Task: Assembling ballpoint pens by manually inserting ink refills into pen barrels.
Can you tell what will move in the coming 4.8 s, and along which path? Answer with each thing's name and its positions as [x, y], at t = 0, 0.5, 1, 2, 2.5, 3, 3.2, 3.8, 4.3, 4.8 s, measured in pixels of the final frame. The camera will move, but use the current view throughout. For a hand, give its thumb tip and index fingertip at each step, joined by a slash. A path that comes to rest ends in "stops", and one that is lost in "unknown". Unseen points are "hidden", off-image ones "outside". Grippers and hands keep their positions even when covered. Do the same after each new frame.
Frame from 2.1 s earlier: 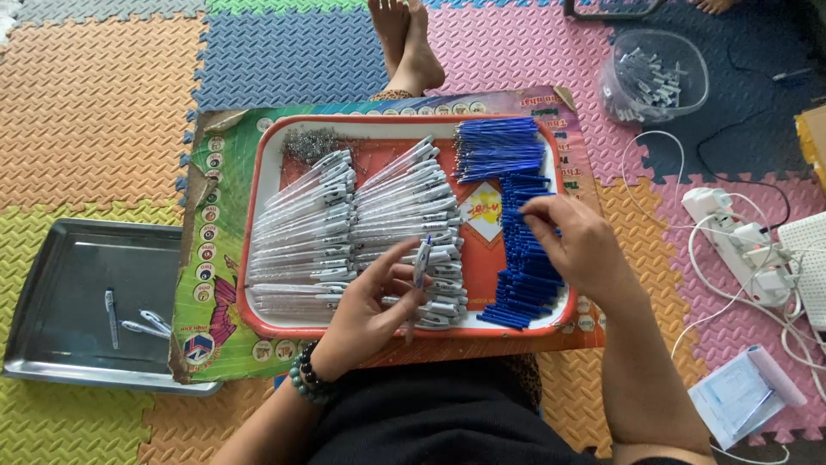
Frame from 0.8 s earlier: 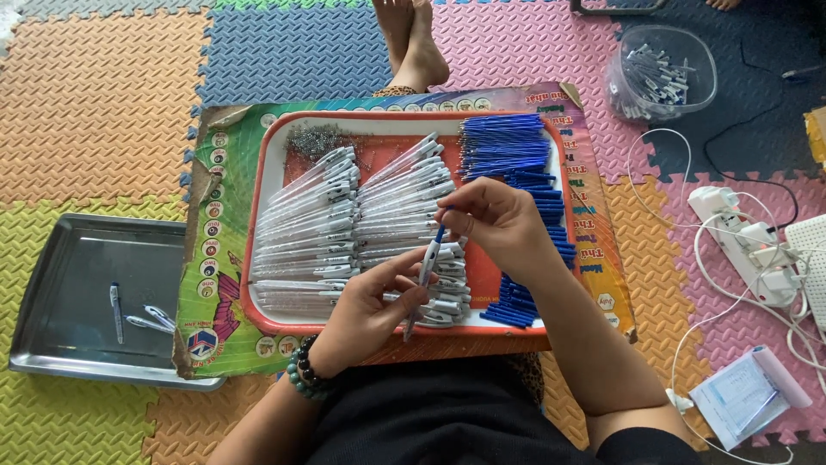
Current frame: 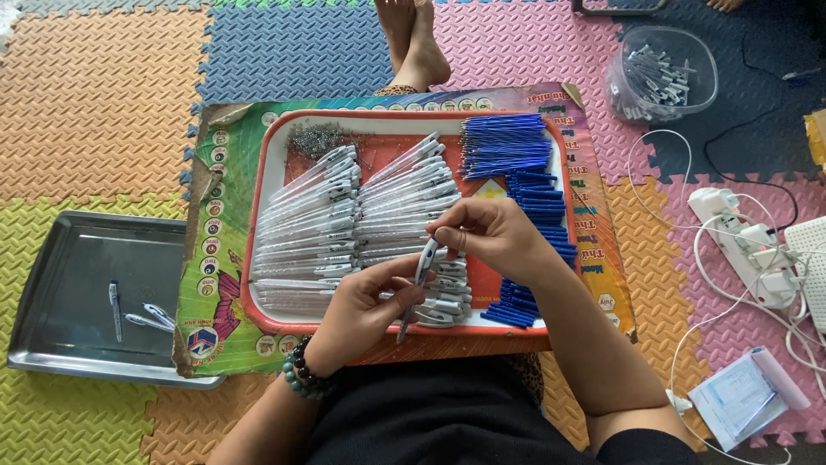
clear pen barrel with white clip: [417, 284] [417, 287] [417, 294] [129, 273] hidden hidden hidden hidden hidden hidden
left hand: [420, 290]/[426, 252] [418, 291]/[423, 255] [418, 300]/[422, 263] [130, 287]/[126, 268] [159, 252]/[148, 234] [306, 232]/[314, 223] [313, 235]/[316, 222] [393, 258]/[396, 240] [394, 261]/[394, 235] [406, 275]/[404, 244]
right hand: [439, 232]/[433, 232] [438, 235]/[431, 235] [436, 245]/[432, 244] [481, 169]/[477, 159] [424, 183]/[422, 180] [427, 182]/[416, 174] [428, 186]/[422, 176] [410, 213]/[410, 197] [493, 153]/[490, 151] [506, 163]/[511, 159]

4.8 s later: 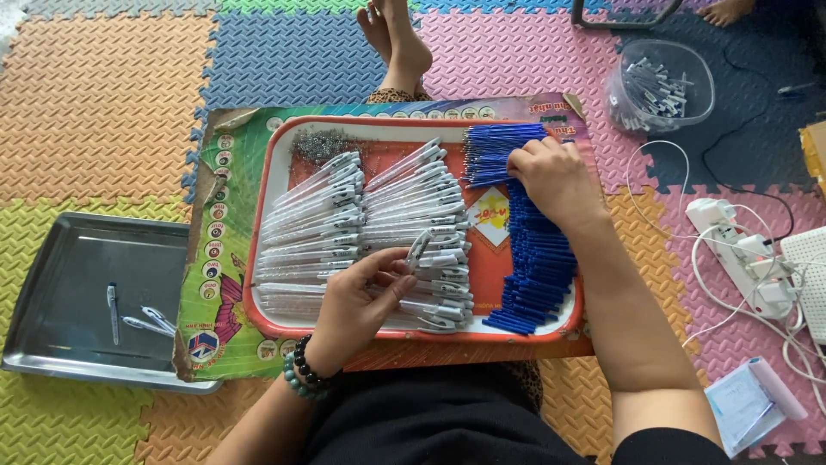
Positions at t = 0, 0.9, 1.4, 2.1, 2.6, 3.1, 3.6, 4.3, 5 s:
clear pen barrel with white clip: [414, 257] [422, 264] [420, 262] [405, 261] [402, 265] [413, 267] [416, 269] [419, 272] [416, 281]
short blue pen plunger: hidden hidden hidden hidden [495, 201] [446, 216] [447, 233] [450, 232] hidden
left hand: [413, 281]/[411, 250] [422, 282]/[422, 255] [417, 286]/[417, 253] [408, 275]/[388, 211] [406, 273]/[386, 206] [418, 285]/[417, 233] [414, 287]/[423, 243] [418, 289]/[426, 257] [417, 294]/[424, 263]
right hand: [509, 170]/[514, 166] [484, 199]/[469, 206] [540, 209]/[546, 204] [543, 214]/[543, 207] [519, 191]/[515, 186] [462, 206]/[462, 200] [459, 219]/[455, 214] [459, 224]/[453, 211] [445, 235]/[435, 237]

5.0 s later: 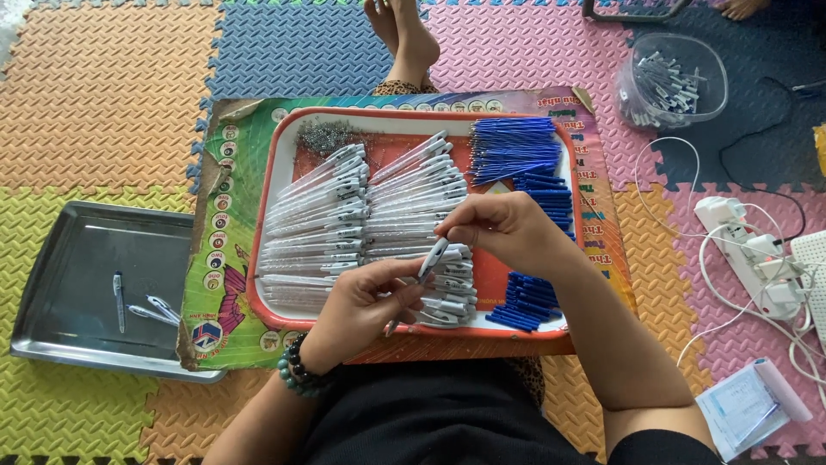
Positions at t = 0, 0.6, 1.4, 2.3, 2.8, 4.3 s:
clear pen barrel with white clip: [421, 276] [418, 281] [149, 278] hidden hidden hidden
clear pen barrel with white clip: hidden hidden hidden hidden [358, 235] [425, 212]
left hand: [421, 290]/[429, 258] [418, 295]/[425, 261] [143, 298]/[132, 277] [325, 271]/[331, 263] [351, 245]/[351, 224] [425, 209]/[431, 178]
right hand: [450, 230]/[441, 232] [448, 233]/[446, 240] [407, 145]/[408, 149] [412, 151]/[408, 152] [451, 184]/[443, 180] [530, 173]/[537, 169]

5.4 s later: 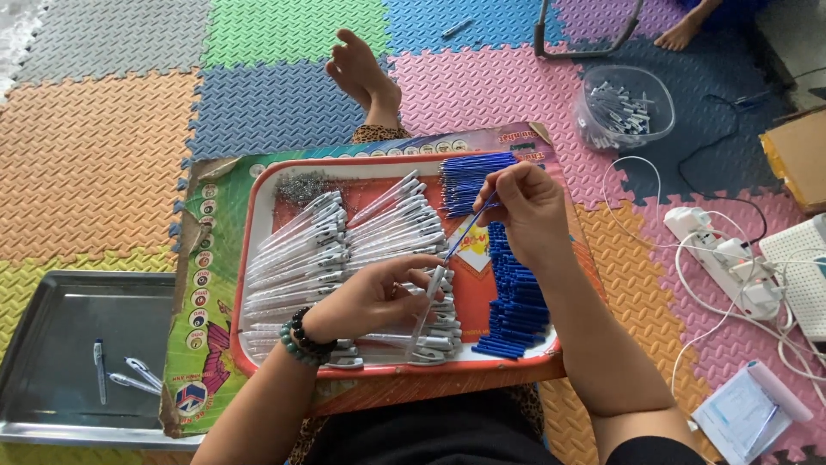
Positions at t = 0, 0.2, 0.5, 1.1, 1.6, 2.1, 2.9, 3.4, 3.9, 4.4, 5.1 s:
clear pen barrel with white clip: [426, 307] [425, 307] [423, 303] [416, 293] [419, 295] [420, 299] [419, 294] [421, 294] [421, 299] [419, 300] [84, 309]
thin blue ink refill: [469, 226] [460, 235] [440, 258] hidden hidden hidden hidden hidden hidden hidden hidden
short blue pen plunger: hidden hidden hidden hidden [443, 231] [440, 251] [438, 241] hidden hidden hidden hidden
left hand: [421, 300]/[440, 258] [421, 300]/[439, 260] [418, 298]/[435, 243] [412, 280]/[426, 233] [417, 283]/[427, 235] [416, 292]/[433, 252] [414, 285]/[429, 254] [415, 287]/[429, 255] [414, 289]/[430, 260] [413, 289]/[430, 260] [81, 325]/[78, 305]
right hand: [504, 175]/[491, 179] [488, 187]/[476, 193] [466, 217]/[449, 219] [509, 227]/[509, 219] [453, 236]/[440, 225] [448, 243]/[437, 241] [448, 230]/[440, 224] [443, 243]/[439, 243] [438, 249]/[439, 250] [438, 247]/[431, 246] [438, 262]/[439, 253]

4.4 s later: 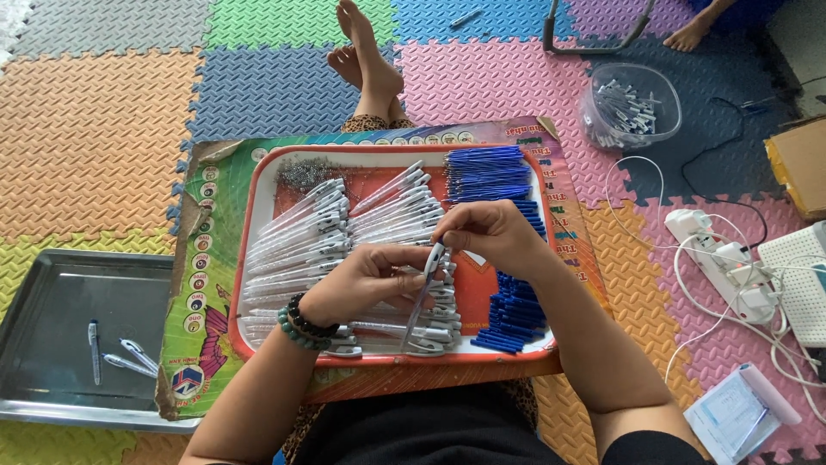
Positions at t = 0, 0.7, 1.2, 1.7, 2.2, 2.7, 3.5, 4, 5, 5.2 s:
clear pen barrel with white clip: [422, 291] [82, 288] hidden hidden hidden hidden hidden hidden hidden hidden
clear pen barrel with white clip: hidden hidden hidden [454, 228] [444, 239] [445, 244] [420, 248] [413, 257] [422, 266] [421, 266]
left hand: [417, 279]/[434, 251] [79, 304]/[76, 283] [321, 191]/[330, 186] [358, 192]/[359, 192] [439, 202]/[441, 184] [442, 212]/[442, 198] [423, 256]/[426, 213] [410, 264]/[417, 222] [416, 278]/[430, 236] [415, 277]/[428, 232]
right hand: [443, 238]/[436, 236] [442, 253]/[443, 245] [445, 240]/[437, 233] [464, 204]/[451, 190] [448, 226]/[453, 199] [449, 228]/[453, 207] [497, 189]/[497, 188] [496, 172]/[491, 174] [462, 212]/[447, 208] [484, 194]/[471, 189]

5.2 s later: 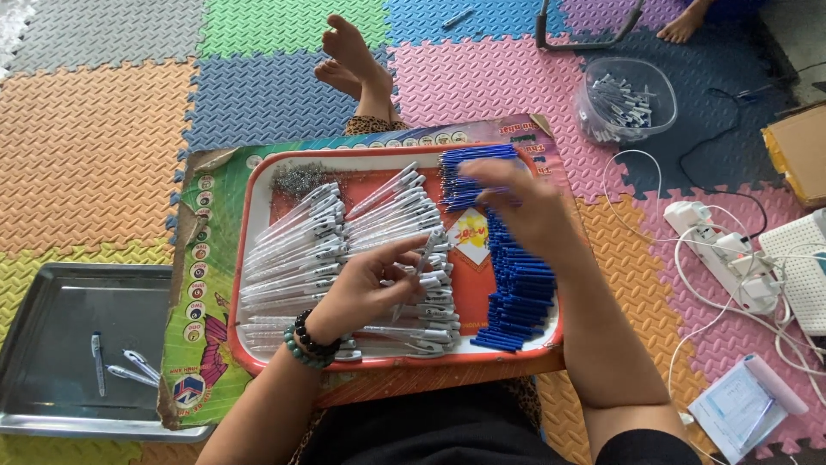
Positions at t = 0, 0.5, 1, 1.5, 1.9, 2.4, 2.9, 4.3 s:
clear pen barrel with white clip: [417, 269] [413, 266] [410, 267] [412, 269] [422, 268] [419, 270] [415, 268] [151, 233]
short blue pen plunger: hidden hidden [465, 198] [444, 222] [453, 222] [446, 223] hidden hidden
left hand: [412, 280]/[424, 235] [418, 277]/[420, 235] [416, 269]/[420, 231] [417, 272]/[422, 235] [422, 279]/[429, 245] [423, 278]/[428, 246] [422, 278]/[428, 245] [163, 256]/[146, 230]
right hand: [478, 195]/[464, 190] [510, 209]/[513, 205] [476, 208]/[479, 187] [455, 223]/[453, 216] [452, 227]/[448, 204] [457, 214]/[446, 211] [450, 223]/[447, 224] [471, 193]/[469, 181]

